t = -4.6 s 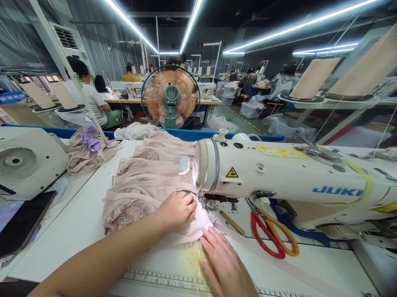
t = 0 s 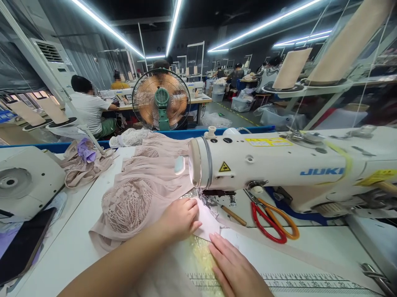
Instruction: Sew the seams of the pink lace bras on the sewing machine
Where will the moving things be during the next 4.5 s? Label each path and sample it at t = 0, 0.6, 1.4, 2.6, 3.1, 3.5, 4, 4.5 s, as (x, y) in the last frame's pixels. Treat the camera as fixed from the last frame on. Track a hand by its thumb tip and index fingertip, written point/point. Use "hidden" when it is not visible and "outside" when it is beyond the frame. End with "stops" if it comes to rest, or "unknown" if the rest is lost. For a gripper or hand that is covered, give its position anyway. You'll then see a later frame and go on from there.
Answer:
pink lace bra: (174, 260) (172, 259) (172, 269) (159, 247) (156, 258) (127, 273) (141, 250) (156, 241)
left hand: (201, 225)/(199, 208) (202, 225)/(201, 206) (187, 232)/(200, 218) (182, 200)/(191, 196) (124, 229)/(139, 217) (123, 226)/(137, 220) (132, 199)/(137, 197) (188, 184)/(186, 185)
right hand: (217, 265)/(207, 246) (213, 267)/(205, 246) (197, 245)/(189, 223) (179, 266)/(179, 263) unknown

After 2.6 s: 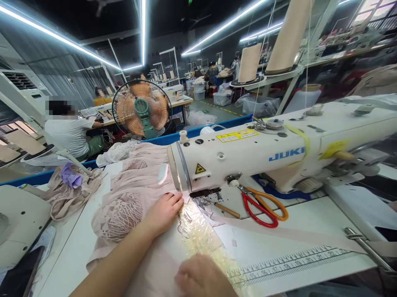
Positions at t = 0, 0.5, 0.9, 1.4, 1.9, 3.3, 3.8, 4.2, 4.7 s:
pink lace bra: (158, 264) (158, 276) outside (140, 272) (156, 258) (136, 246) (137, 241) (135, 237) (134, 241)
left hand: (176, 207)/(185, 201) (119, 253)/(135, 235) (112, 253)/(128, 241) (123, 219)/(129, 216) (180, 190)/(178, 191) (192, 217)/(191, 211) (192, 216)/(191, 209) (188, 210)/(187, 205) (191, 239)/(198, 230)

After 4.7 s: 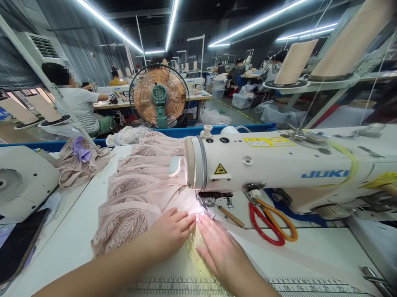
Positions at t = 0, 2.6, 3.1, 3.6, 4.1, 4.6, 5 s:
pink lace bra: (133, 223) (122, 219) (112, 210) (144, 251) (156, 228) (149, 233) (143, 254)
scissors with red and orange handles: (267, 217) (267, 217) (267, 217) (259, 211) (241, 207) stops
long pink elastic strip: (279, 259) (279, 259) (259, 240) outside outside outside hidden
left hand: (189, 235)/(197, 227) (87, 272)/(100, 275) (163, 215)/(173, 212) (174, 214)/(178, 217) (164, 201)/(171, 194) (164, 202)/(169, 194) (170, 213)/(170, 195)

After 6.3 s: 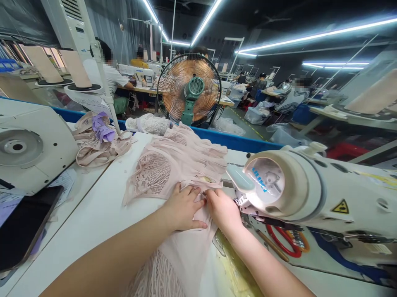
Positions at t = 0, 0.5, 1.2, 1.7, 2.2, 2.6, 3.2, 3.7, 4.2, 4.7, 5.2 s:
pink lace bra: (174, 261) (173, 262) (173, 263) (174, 264) (173, 266) (174, 265) (174, 264) (174, 263) (175, 262) (171, 264) (151, 244)
right hand: (211, 198)/(208, 199) (213, 200)/(209, 201) (215, 201)/(210, 201) (213, 200)/(208, 200) (222, 207)/(214, 203) (219, 204)/(211, 200) (227, 213)/(219, 210) (223, 210)/(215, 204) (230, 227)/(221, 222) (356, 287)/(341, 281) (207, 208)/(211, 208)

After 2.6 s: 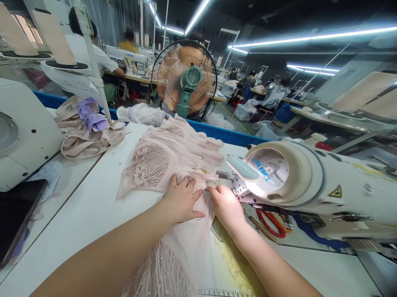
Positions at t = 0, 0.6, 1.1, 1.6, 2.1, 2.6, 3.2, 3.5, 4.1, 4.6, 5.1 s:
pink lace bra: (175, 254) (174, 254) (174, 253) (175, 250) (168, 245) (148, 230) (138, 223) (111, 221) (97, 190) (98, 199) (101, 216)
left hand: (207, 215)/(202, 191) (206, 215)/(202, 191) (206, 214)/(202, 190) (206, 215)/(202, 191) (207, 209)/(202, 202) (213, 225)/(211, 201) (200, 223)/(203, 208) (162, 219)/(178, 213) (107, 205)/(114, 207) (159, 245)/(156, 249) (181, 254)/(183, 256)
right hand: (216, 195)/(208, 191) (224, 203)/(216, 200) (220, 200)/(212, 195) (228, 216)/(219, 211) (329, 258)/(317, 255) (206, 198)/(209, 198) (204, 187)/(208, 180) (203, 186)/(207, 181) (206, 187)/(211, 184) (208, 195)/(211, 189) (276, 221)/(272, 218)

